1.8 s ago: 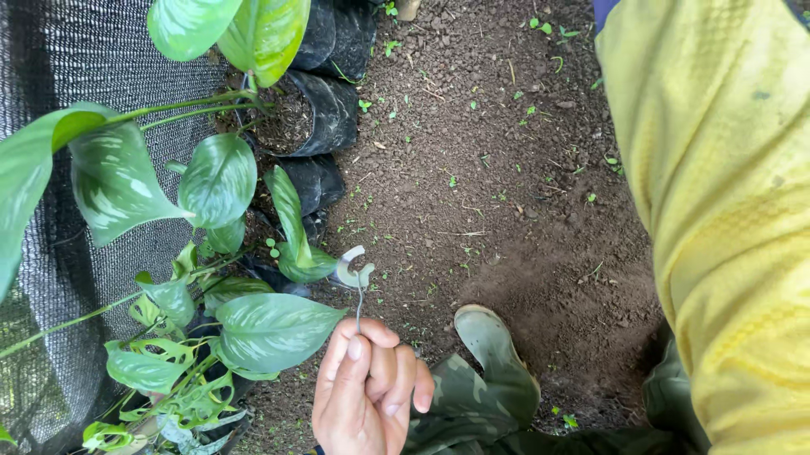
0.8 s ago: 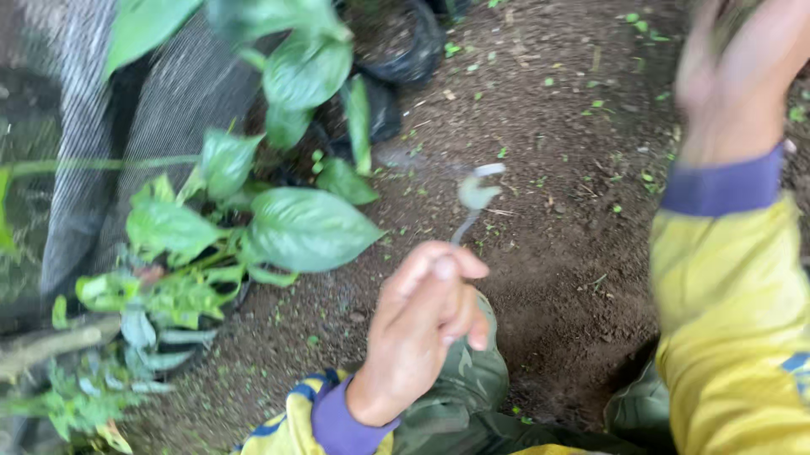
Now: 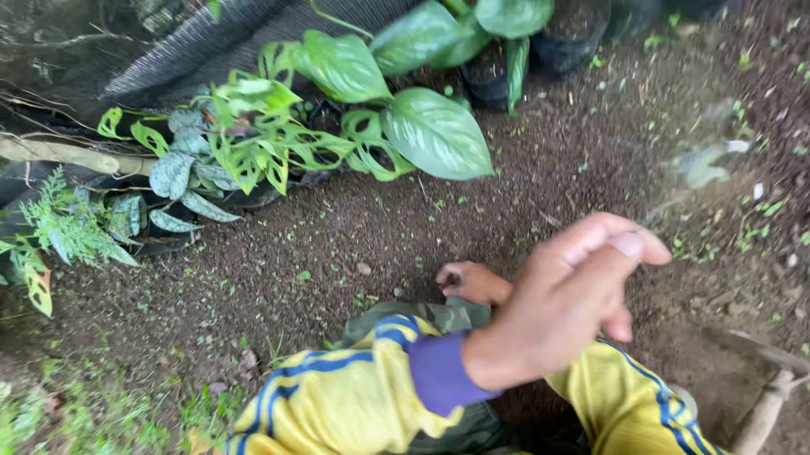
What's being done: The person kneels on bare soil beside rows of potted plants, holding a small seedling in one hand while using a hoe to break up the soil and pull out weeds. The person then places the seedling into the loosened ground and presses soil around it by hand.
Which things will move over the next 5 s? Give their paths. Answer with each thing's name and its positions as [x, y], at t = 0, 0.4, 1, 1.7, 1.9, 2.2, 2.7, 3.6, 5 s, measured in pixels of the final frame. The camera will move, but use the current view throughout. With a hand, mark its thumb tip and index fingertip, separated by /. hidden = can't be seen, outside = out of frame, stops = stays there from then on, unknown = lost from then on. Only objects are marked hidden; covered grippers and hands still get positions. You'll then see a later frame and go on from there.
left hand: [633, 246]/[660, 257] [695, 199]/[724, 206] [657, 98]/[658, 95] [576, 79]/[565, 82] [578, 85]/[566, 77] [581, 73]/[564, 55] [586, 99]/[579, 60] [491, 99]/[488, 97] [414, 96]/[426, 84]
right hand: [438, 287]/[436, 276] [541, 152]/[532, 156] outside [415, 83]/[403, 54] [414, 73]/[418, 67] [416, 79]/[402, 63] [434, 91]/[419, 91] [367, 97]/[357, 92] [406, 74]/[395, 64]

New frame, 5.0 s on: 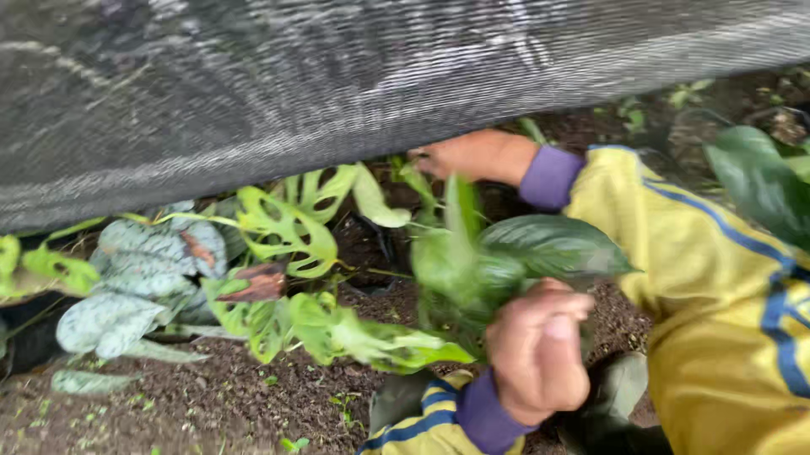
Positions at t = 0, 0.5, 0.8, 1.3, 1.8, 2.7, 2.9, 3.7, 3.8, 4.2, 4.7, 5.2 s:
mosquito coil piece on a wire: hidden [439, 304] [455, 302] [455, 289] [483, 260] [480, 179] [503, 176] [536, 161] [538, 160] [548, 160] [544, 157] [551, 153]
left hand: [557, 311]/[571, 298] [474, 336]/[488, 316] [486, 332]/[498, 314] [489, 315]/[501, 299] [503, 299]/[516, 283] [493, 238]/[498, 226] [508, 231]/[515, 221] [531, 224]/[537, 213] [533, 223]/[538, 211] [538, 226]/[541, 212] [536, 223]/[539, 208] [544, 215]/[551, 204]
right hand: [422, 163]/[407, 147] [518, 131]/[507, 116] [475, 137]/[479, 104] [495, 165]/[500, 144] [477, 151]/[466, 118] [526, 143]/[522, 128] [567, 95]/[567, 63] [605, 122]/[612, 84] [616, 115]/[622, 96] [626, 56]/[632, 32] [644, 86]/[638, 76] [610, 129]/[610, 113]

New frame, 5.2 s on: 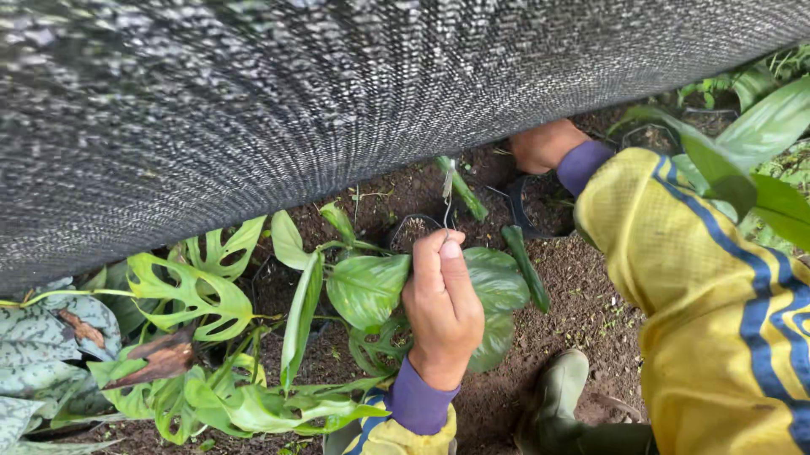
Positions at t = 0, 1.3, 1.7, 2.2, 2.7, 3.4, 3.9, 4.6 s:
mosquito coil piece on a wire: [448, 186] hidden hidden [594, 305] [553, 316] [466, 311] [453, 308] [455, 301]
left hand: [449, 246]/[455, 233] [564, 265]/[556, 254] [599, 370]/[597, 357] [575, 363]/[571, 355] [539, 374]/[536, 370] [452, 361]/[459, 366] [440, 356]/[447, 361] [446, 351]/[450, 356]
right hand: [518, 148]/[516, 132] [549, 297]/[550, 273] [385, 443]/[366, 434] [394, 390]/[377, 378] [505, 352]/[501, 340] [617, 298]/[632, 298] [629, 286]/[631, 285] [628, 284]/[637, 279]

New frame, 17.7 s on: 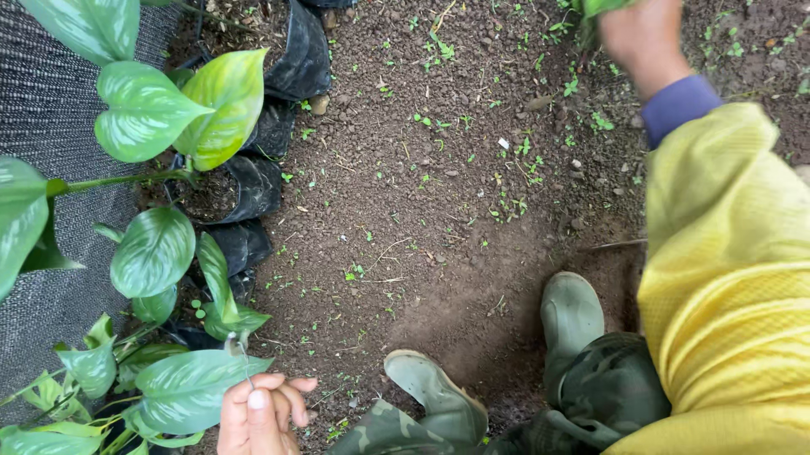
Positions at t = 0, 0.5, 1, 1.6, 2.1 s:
mosquito coil piece on a wire: [237, 344] [227, 378] outside outside outside
bunch of green weeds: hidden [446, 50] [306, 286] hidden hidden
left hand: [257, 392]/[275, 378] [243, 430]/[265, 409] outside outside outside

